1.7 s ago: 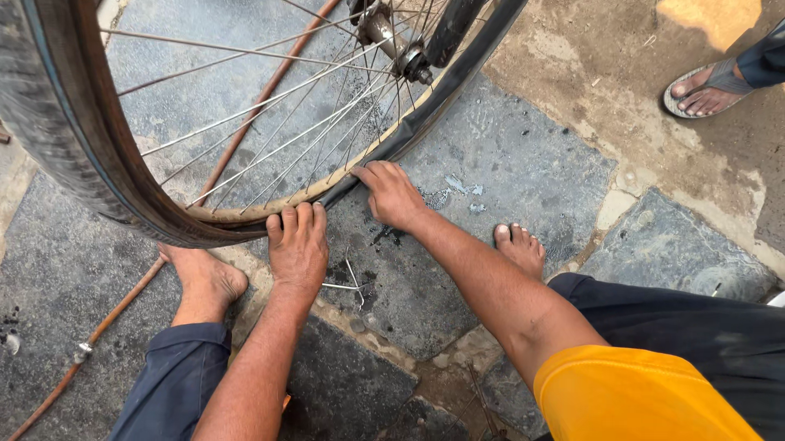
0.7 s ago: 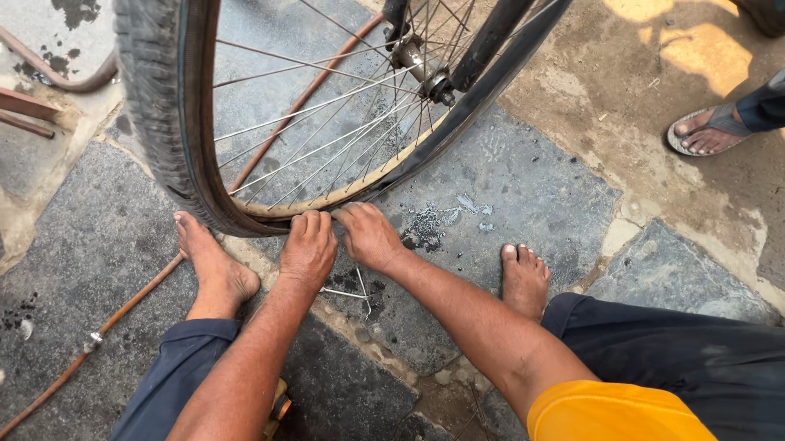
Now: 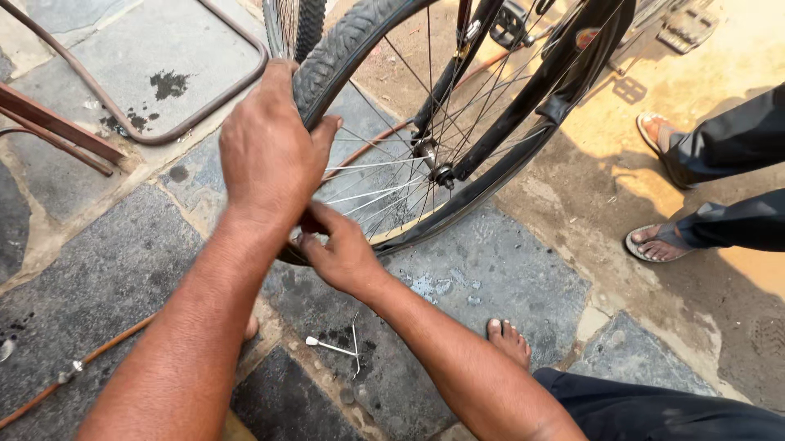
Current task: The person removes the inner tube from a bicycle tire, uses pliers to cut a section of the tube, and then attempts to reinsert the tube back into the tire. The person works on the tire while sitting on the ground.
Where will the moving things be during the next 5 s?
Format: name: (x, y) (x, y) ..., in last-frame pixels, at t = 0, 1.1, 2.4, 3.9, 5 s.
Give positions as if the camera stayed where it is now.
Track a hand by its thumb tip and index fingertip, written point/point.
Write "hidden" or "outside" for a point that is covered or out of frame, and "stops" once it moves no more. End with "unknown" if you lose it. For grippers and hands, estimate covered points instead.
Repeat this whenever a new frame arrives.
bicycle front wheel with tire: (423, 141) (406, 112) (393, 137) (403, 142) (402, 159)
black rubber inner tube: (460, 206) (460, 206) (460, 206) (452, 227) (458, 231)
left hand: (344, 128)/(292, 70) (333, 118)/(293, 84) (270, 149)/(300, 176) (327, 209)/(308, 202) (340, 280)/(342, 252)
right hand: (306, 234)/(299, 202) (302, 195)/(310, 167) (274, 254)/(288, 235) (390, 268)/(401, 233) (378, 273)/(369, 261)

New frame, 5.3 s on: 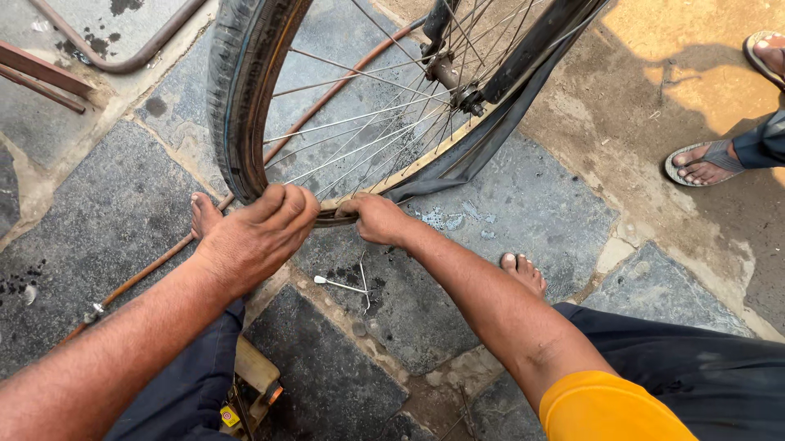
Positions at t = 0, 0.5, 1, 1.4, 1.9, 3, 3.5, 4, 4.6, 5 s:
bicycle front wheel with tire: (399, 86) (370, 107) (366, 103) (348, 102) (334, 112) (362, 113) (391, 114) (381, 164) (402, 123) (408, 82)
left hand: (256, 230)/(291, 199) (259, 226)/(281, 201) (297, 241)/(308, 221) (359, 224)/(356, 227) (363, 228)/(359, 223) (342, 215)/(299, 211) (286, 235)/(302, 195) (297, 206)/(287, 198) (299, 209)/(292, 193) (266, 136)/(258, 139)
right hand: (363, 219)/(339, 211) (334, 227)/(307, 210) (397, 222)/(382, 202) (397, 234)/(388, 213) (395, 196)/(393, 188) (391, 218)/(375, 209) (331, 225)/(317, 205) (333, 219)/(313, 206) (326, 230)/(307, 212) (307, 220)/(302, 181)

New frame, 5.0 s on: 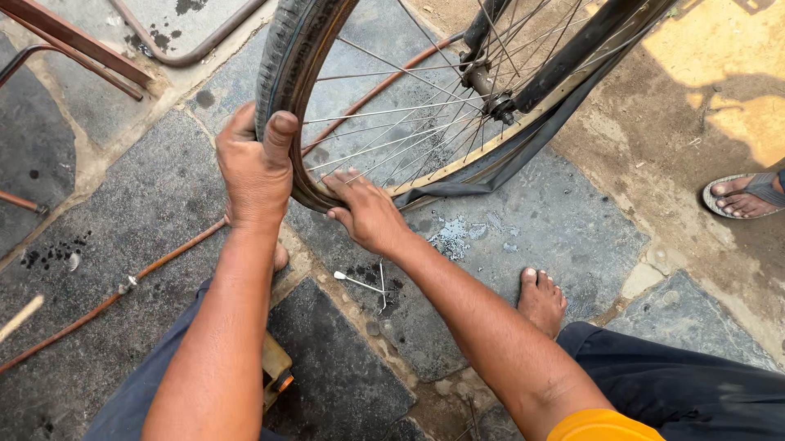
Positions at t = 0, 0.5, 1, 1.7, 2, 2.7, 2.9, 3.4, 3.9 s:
bicycle front wheel with tire: (435, 86) (448, 88) (436, 89) (433, 98) (419, 100) (393, 110) (399, 107) (400, 108) (410, 100)
black rubber inner tube: (488, 184) (488, 184) (490, 183) (497, 189) (526, 161) (498, 186) (500, 181) (506, 187) (512, 188)
left hand: (297, 119)/(290, 126) (325, 171)/(310, 139) (316, 182)/(304, 173) (319, 181)/(307, 180) (319, 179)/(310, 176) (397, 221)/(392, 225) (392, 210)/(391, 218) (388, 217)/(388, 218) (355, 197)/(325, 197)
right hand: (327, 213)/(326, 176) (338, 225)/(340, 194) (445, 208)/(448, 185) (441, 198)/(440, 190) (481, 177)/(481, 170) (458, 212)/(453, 189) (456, 209)/(452, 182) (426, 223)/(417, 208) (415, 209)/(419, 203)

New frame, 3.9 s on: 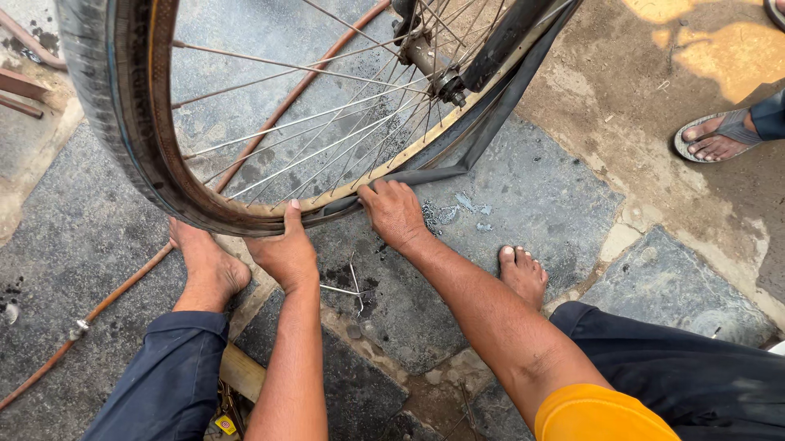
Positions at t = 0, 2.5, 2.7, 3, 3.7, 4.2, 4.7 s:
bicycle front wheel with tire: (313, 92) (343, 123) stops
black rubber inner tube: (464, 165) (427, 192) (427, 192) (427, 192) (427, 192) (427, 192) hidden
right hand: (363, 201)/(365, 194) (577, 435)/(564, 337) (564, 404)/(557, 328) (517, 347)/(487, 307) (456, 166)/(435, 152) (339, 220)/(325, 215) (291, 284)/(279, 288)

